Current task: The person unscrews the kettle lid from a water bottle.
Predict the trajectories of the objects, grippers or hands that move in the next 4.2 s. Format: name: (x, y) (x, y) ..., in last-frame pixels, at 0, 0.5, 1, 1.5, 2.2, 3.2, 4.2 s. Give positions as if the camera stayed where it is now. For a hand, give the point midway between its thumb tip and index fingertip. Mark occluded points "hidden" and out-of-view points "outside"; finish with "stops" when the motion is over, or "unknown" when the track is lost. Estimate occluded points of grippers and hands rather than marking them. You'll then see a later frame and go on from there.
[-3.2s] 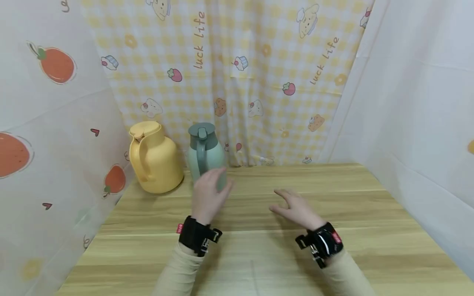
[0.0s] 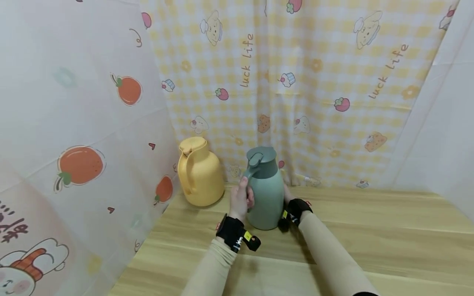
green kettle: (264, 193) (268, 194) (274, 200) (286, 213) (298, 223) (303, 236) (309, 236)
green kettle lid: (261, 154) (264, 155) (273, 160) (286, 169) (300, 178) (307, 189) (310, 188)
left hand: (244, 189) (246, 190) (251, 196) (255, 204) (261, 204) (266, 222) (289, 234)

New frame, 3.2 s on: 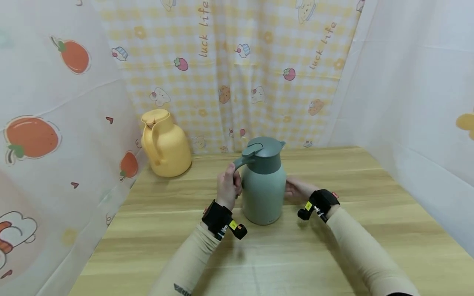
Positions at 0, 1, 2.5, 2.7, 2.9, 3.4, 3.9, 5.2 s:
left hand: (232, 176) (251, 183) (254, 176) (253, 177) (253, 175) (249, 177) (252, 172) (248, 180)
right hand: (277, 178) (276, 152) (258, 152) stops

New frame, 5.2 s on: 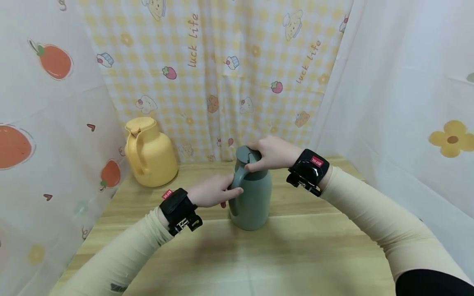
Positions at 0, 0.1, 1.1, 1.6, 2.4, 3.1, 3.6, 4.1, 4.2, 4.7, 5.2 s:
right hand: (244, 163) (243, 161) (247, 159) (241, 162) (240, 158) (240, 159) (238, 158) (238, 159) (238, 160) (240, 159) (234, 155)

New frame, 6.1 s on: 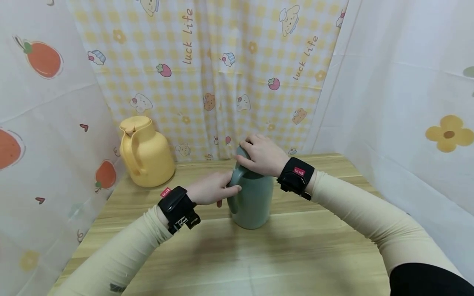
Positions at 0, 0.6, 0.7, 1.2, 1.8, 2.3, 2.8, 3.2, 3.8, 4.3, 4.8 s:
right hand: (235, 151) (236, 153) (236, 153) (245, 142) (236, 146) (238, 149) (248, 156) stops

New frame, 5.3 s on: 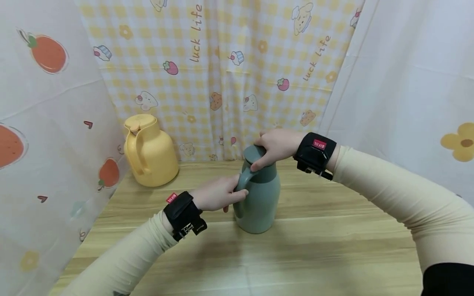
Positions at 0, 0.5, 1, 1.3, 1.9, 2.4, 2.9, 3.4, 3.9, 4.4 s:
right hand: (255, 162) (260, 153) (252, 158) (254, 157) (255, 155) (261, 158) (263, 145) (249, 157) (247, 157) (243, 156)

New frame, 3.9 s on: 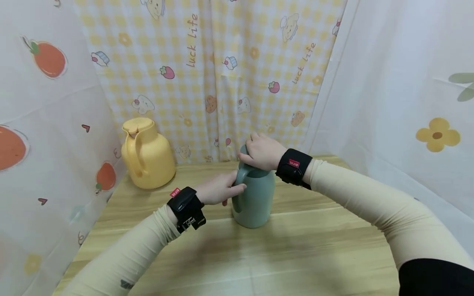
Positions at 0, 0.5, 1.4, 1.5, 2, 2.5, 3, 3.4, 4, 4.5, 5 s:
left hand: (241, 188) (240, 188) (238, 187) (237, 186) (238, 187) (239, 186) (239, 186) (238, 188) (238, 189) (240, 187) (229, 180)
right hand: (243, 154) (239, 153) (239, 150) (241, 149) (245, 152) (244, 153) (245, 154) (247, 157) (241, 156) (259, 168) (236, 181)

